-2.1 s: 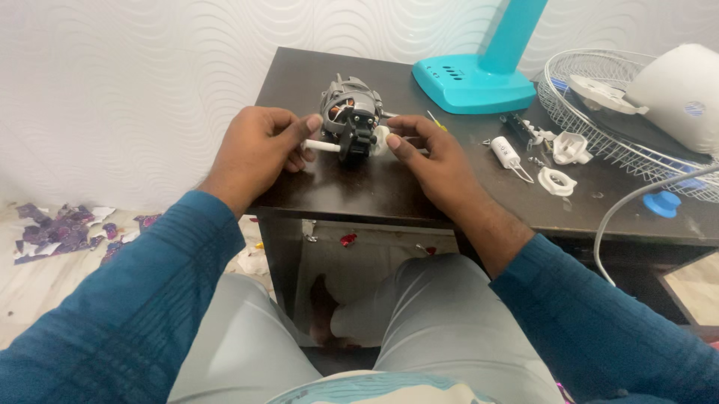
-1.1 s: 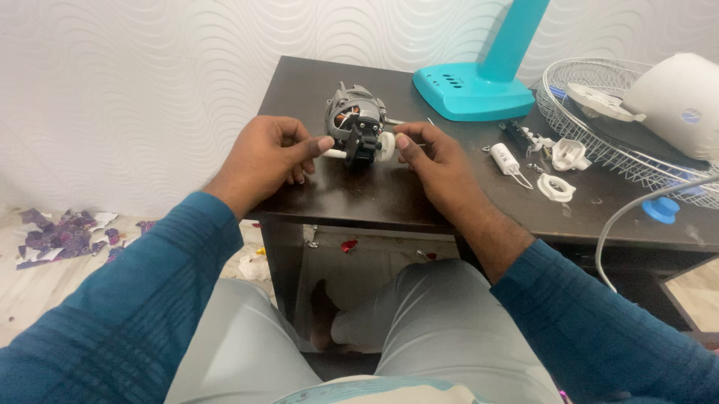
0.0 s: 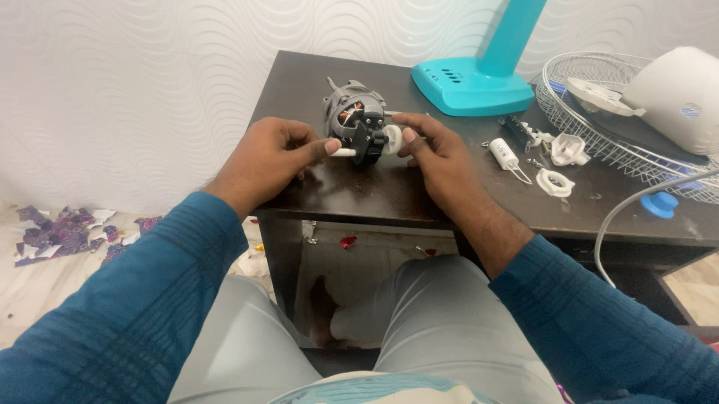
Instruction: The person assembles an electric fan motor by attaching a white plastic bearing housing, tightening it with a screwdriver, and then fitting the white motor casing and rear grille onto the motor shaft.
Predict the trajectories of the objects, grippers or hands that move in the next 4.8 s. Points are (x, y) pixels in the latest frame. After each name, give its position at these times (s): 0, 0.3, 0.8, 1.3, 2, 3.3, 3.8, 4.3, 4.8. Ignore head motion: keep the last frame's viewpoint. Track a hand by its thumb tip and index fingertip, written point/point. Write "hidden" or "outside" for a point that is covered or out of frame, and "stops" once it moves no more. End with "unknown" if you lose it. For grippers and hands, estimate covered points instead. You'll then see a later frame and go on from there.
left hand: (334, 153)/(316, 166) (337, 159)/(321, 155) (338, 158)/(318, 166) (338, 154)/(319, 170) (338, 169)/(324, 153) (343, 122)/(331, 120) (475, 182)/(438, 203) (444, 136)/(428, 162) (443, 160)/(418, 177)
right hand: (405, 133)/(393, 121) (415, 128)/(403, 121) (410, 129)/(401, 124) (407, 131)/(398, 125) (402, 134)/(392, 129) (418, 120)/(408, 116) (460, 67)/(364, 104) (439, 90)/(405, 127) (430, 100)/(390, 109)

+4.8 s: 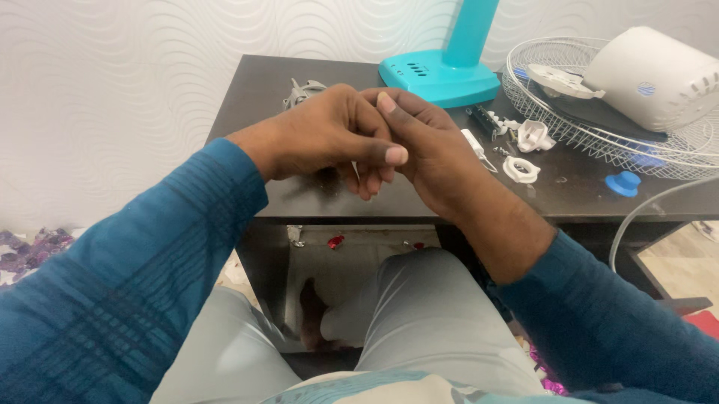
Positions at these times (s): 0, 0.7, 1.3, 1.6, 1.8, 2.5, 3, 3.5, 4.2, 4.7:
grey metal fan motor: (303, 95) (303, 95) (303, 95) (303, 95) (322, 120) (328, 115) (331, 116) (326, 118) (332, 120) (336, 117)
left hand: (404, 156)/(384, 175) (370, 92)/(369, 111) (350, 68)/(352, 77) (312, 75)/(309, 49) (309, 97)/(317, 76) (310, 112)/(301, 93) (301, 110)/(291, 112) (277, 96)/(274, 93) (316, 129)/(305, 135) (331, 148)/(319, 145)
right hand: (388, 97)/(352, 108) (401, 81)/(372, 133) (424, 98)/(387, 116) (407, 130)/(397, 137) (405, 135)/(395, 142) (414, 129)/(404, 137) (414, 130)/(404, 138) (412, 130)/(402, 138) (410, 132)/(400, 139) (399, 135)/(386, 148)

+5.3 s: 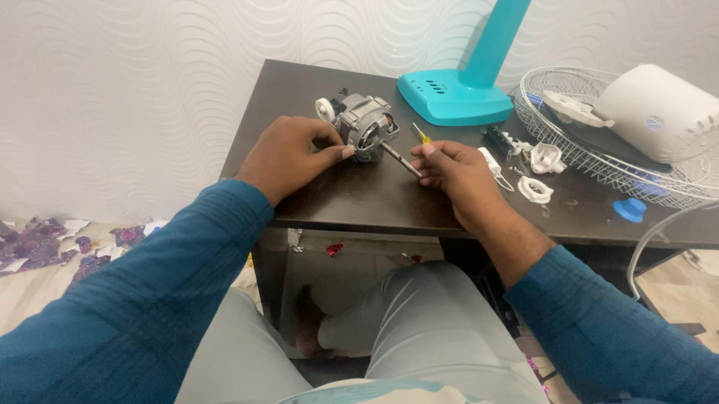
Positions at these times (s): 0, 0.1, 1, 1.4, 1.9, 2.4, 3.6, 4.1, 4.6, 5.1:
left hand: (352, 152)/(340, 146) (351, 151)/(339, 147) (334, 136)/(327, 136) (333, 138)/(326, 139) (332, 141)/(320, 141) (342, 127)/(314, 93) (375, 143)/(362, 92) (374, 138)/(363, 92) (374, 121)/(361, 94) (380, 122)/(345, 72)
right hand: (426, 147)/(414, 155) (421, 151)/(410, 158) (416, 158)/(407, 162) (414, 159)/(407, 163) (418, 157)/(409, 161) (417, 157)/(408, 161) (415, 157)/(406, 161) (577, 89)/(582, 71) (682, 99)/(704, 80) (657, 125)/(697, 100)

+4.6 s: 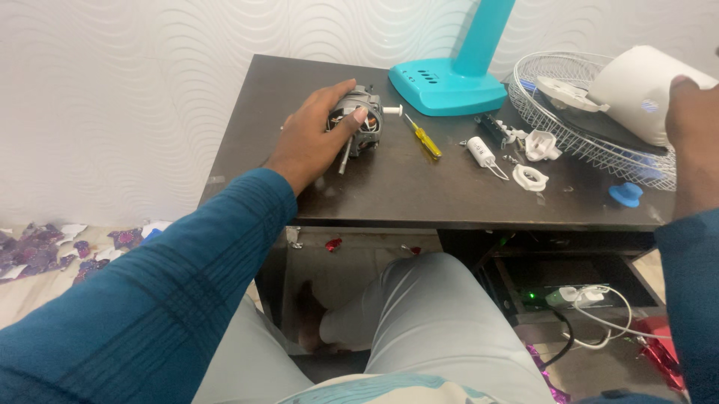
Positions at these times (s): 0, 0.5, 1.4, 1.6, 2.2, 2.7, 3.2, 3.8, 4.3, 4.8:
white plastic motor casing: (643, 92) (652, 92) (646, 87) (645, 87) (673, 28) (421, 57) (430, 72) (436, 71) (450, 69) (444, 75)
left hand: (364, 111)/(351, 84) (370, 112)/(333, 61) (365, 110)/(355, 85) (364, 110)/(356, 88) (358, 109)/(351, 91) (362, 116)/(353, 93) (363, 112)/(353, 94) (364, 108)/(350, 93) (367, 115)/(349, 91) (378, 134)/(352, 89)
right hand: (681, 77)/(703, 57) (656, 106)/(697, 78) (621, 99)/(639, 85) (619, 109)/(649, 98) (656, 47)/(691, 34) (441, 99)/(458, 86) (446, 111)/(452, 102) (439, 110)/(452, 100) (421, 121)/(451, 104) (401, 137)/(458, 98)

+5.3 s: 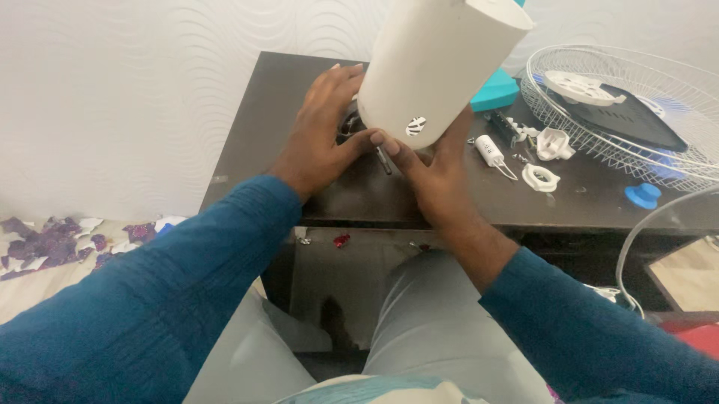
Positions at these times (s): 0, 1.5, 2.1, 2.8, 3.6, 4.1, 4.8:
grey metal fan motor: (353, 123) (362, 118) (363, 120) (376, 108) (369, 127) (373, 129) (366, 137)
white plastic motor casing: (436, 67) (277, 57) (263, 66) (260, 65) (291, 94) (297, 97) (299, 104)
left hand: (388, 136)/(372, 70) (209, 62)/(221, 67) (172, 70)/(236, 63) (174, 69)/(225, 71) (219, 61)/(247, 77) (229, 62)/(254, 81) (233, 61)/(259, 84)
right hand: (382, 140)/(440, 89) (358, 89)/(381, 116) (354, 121)/(372, 133) (364, 128)/(399, 99) (370, 160)/(381, 90) (374, 166)/(391, 88) (372, 176)/(375, 99)

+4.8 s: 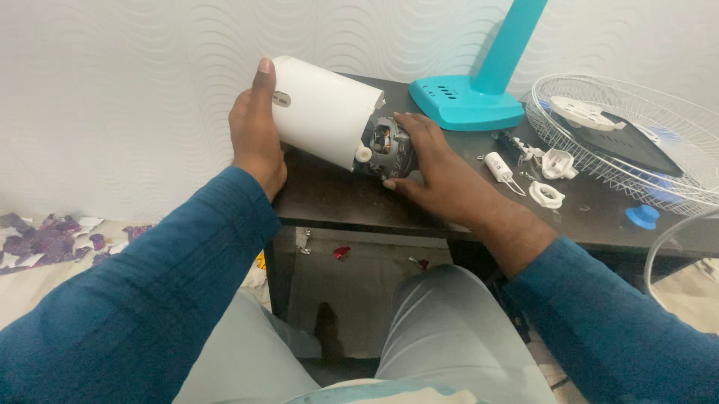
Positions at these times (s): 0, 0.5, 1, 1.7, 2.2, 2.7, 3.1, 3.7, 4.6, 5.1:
grey metal fan motor: (385, 147) (391, 148) (389, 142) (394, 133) (382, 137) (390, 128) (384, 125) (391, 128) (385, 126) (378, 134)
white plastic motor casing: (320, 111) (322, 114) (319, 110) (303, 102) (310, 106) (328, 98) (322, 95) (331, 97) (325, 99) (318, 105)
left hand: (264, 66)/(281, 89) (263, 69)/(281, 91) (260, 66)/(276, 86) (250, 66)/(260, 88) (265, 68)/(257, 84) (272, 75)/(278, 80) (281, 71)/(267, 75) (290, 76)/(280, 69) (281, 73)/(274, 66) (278, 71)/(268, 73)
right hand: (388, 185)/(397, 111) (397, 179)/(393, 113) (388, 176)/(399, 108) (402, 164)/(418, 116) (376, 171)/(404, 107) (372, 150)/(404, 106) (367, 147)/(399, 101) (373, 146)/(407, 107) (369, 158)/(405, 90) (361, 171)/(400, 94)

